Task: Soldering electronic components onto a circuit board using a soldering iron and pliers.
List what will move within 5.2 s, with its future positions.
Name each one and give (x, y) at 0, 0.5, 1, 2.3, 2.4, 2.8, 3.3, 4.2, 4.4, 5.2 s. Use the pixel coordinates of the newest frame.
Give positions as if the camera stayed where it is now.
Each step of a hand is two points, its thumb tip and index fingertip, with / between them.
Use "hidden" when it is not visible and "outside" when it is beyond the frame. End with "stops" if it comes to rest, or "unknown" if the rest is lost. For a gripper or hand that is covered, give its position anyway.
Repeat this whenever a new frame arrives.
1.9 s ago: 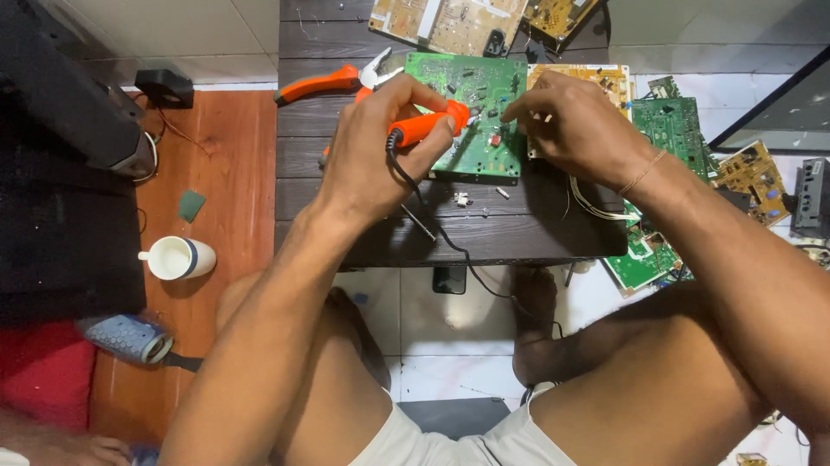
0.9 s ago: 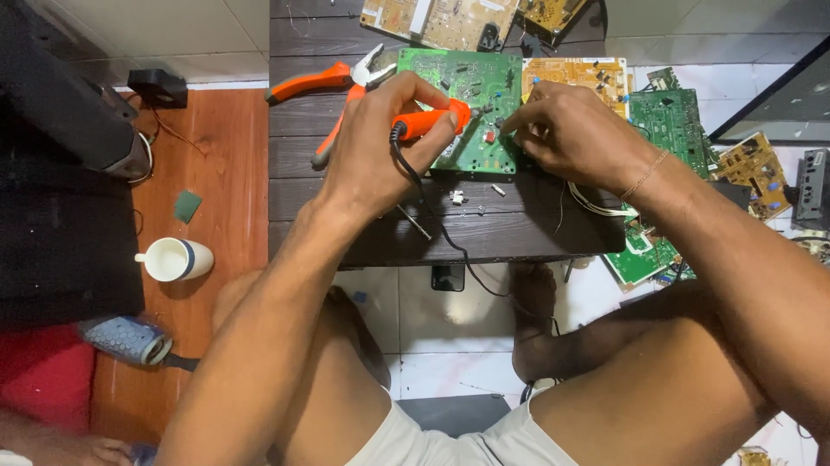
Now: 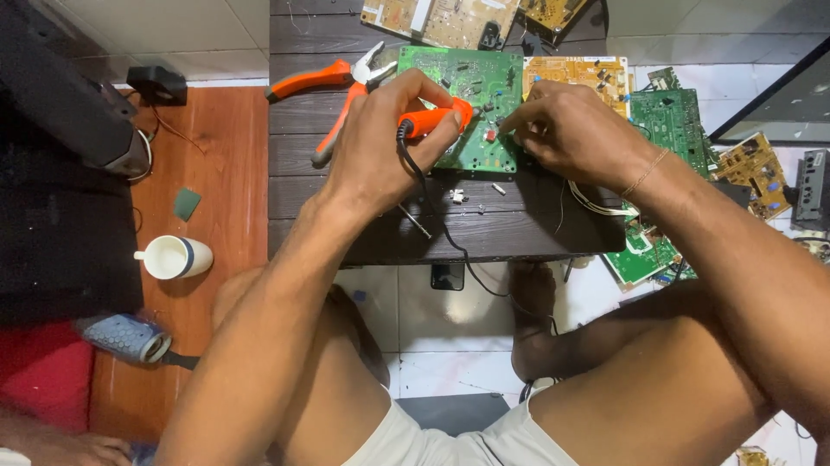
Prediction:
right hand: (522, 138)/(500, 128) (525, 136)/(503, 127) (524, 134)/(501, 126) (538, 123)/(522, 112) (535, 126)/(518, 116) (530, 121)/(512, 115) (531, 125)/(512, 117) (525, 125)/(502, 122) stops

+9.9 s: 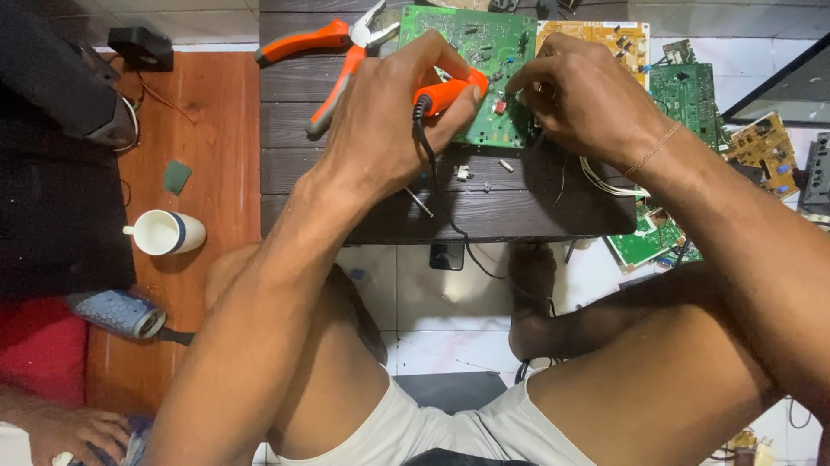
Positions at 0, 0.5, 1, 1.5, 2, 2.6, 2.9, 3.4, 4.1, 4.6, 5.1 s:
right hand: (530, 93)/(512, 93) (530, 93)/(510, 92) (526, 93)/(511, 91) (531, 90)/(517, 83) (537, 88)/(522, 78) (531, 86)/(516, 83) (530, 84)/(516, 80) (530, 84)/(515, 82) (530, 86)/(517, 82) (528, 88)/(515, 85) (552, 74)/(532, 65)

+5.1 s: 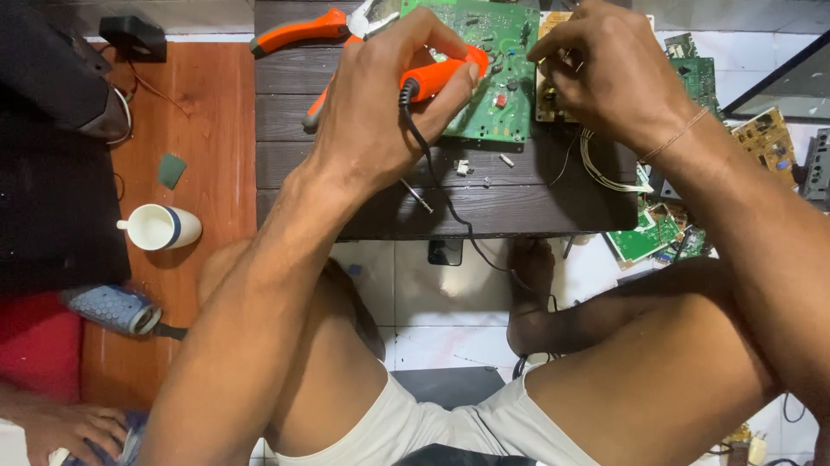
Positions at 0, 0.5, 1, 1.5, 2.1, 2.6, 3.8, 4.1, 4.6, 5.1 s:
right hand: (554, 67)/(534, 57) (567, 64)/(547, 51) (540, 78)/(527, 69) (533, 80)/(520, 75) (532, 80)/(511, 79) stops

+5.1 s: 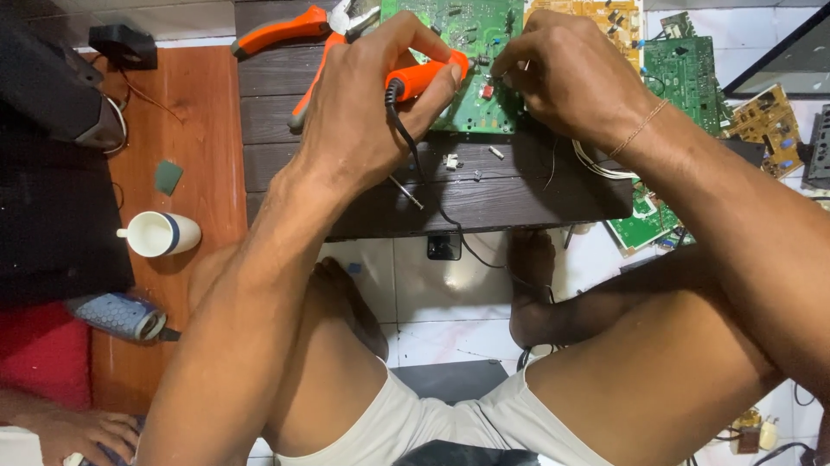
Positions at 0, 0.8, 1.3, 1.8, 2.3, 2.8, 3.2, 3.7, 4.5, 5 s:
thin solder wire: (554, 148) (552, 148) (548, 147) (546, 149) (544, 152) (535, 149) (535, 150) (535, 151) (567, 162) (563, 160)
right hand: (517, 72)/(497, 71) (512, 73)/(496, 70) (511, 72)/(498, 67) (517, 71)/(498, 63) (516, 72)/(494, 63) (503, 71)/(493, 55) (502, 68)/(495, 48) (500, 71)/(495, 50) (528, 101)/(522, 81) (493, 62)/(496, 58)

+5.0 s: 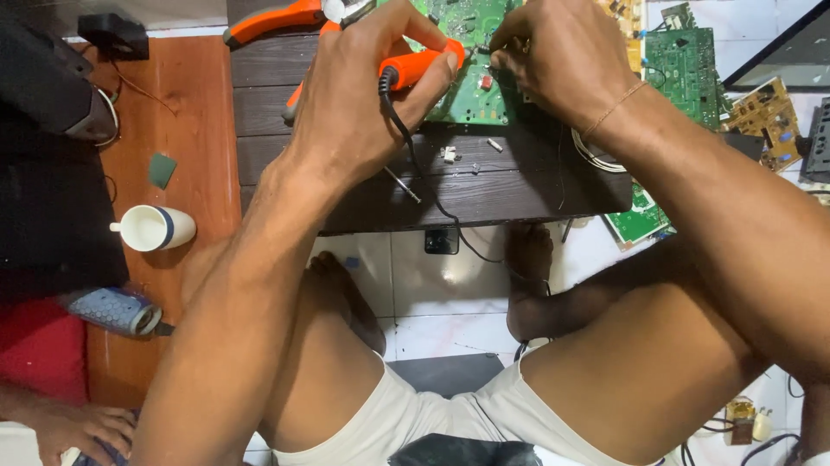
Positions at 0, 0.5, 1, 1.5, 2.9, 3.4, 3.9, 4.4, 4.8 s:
right hand: (491, 53)/(495, 48) (489, 50)/(492, 46) (498, 53)/(494, 43) (498, 46)/(492, 42) (503, 49)/(491, 52) (493, 44)/(488, 48) (499, 51)/(495, 57) (497, 49)/(495, 58) (509, 55)/(519, 60)

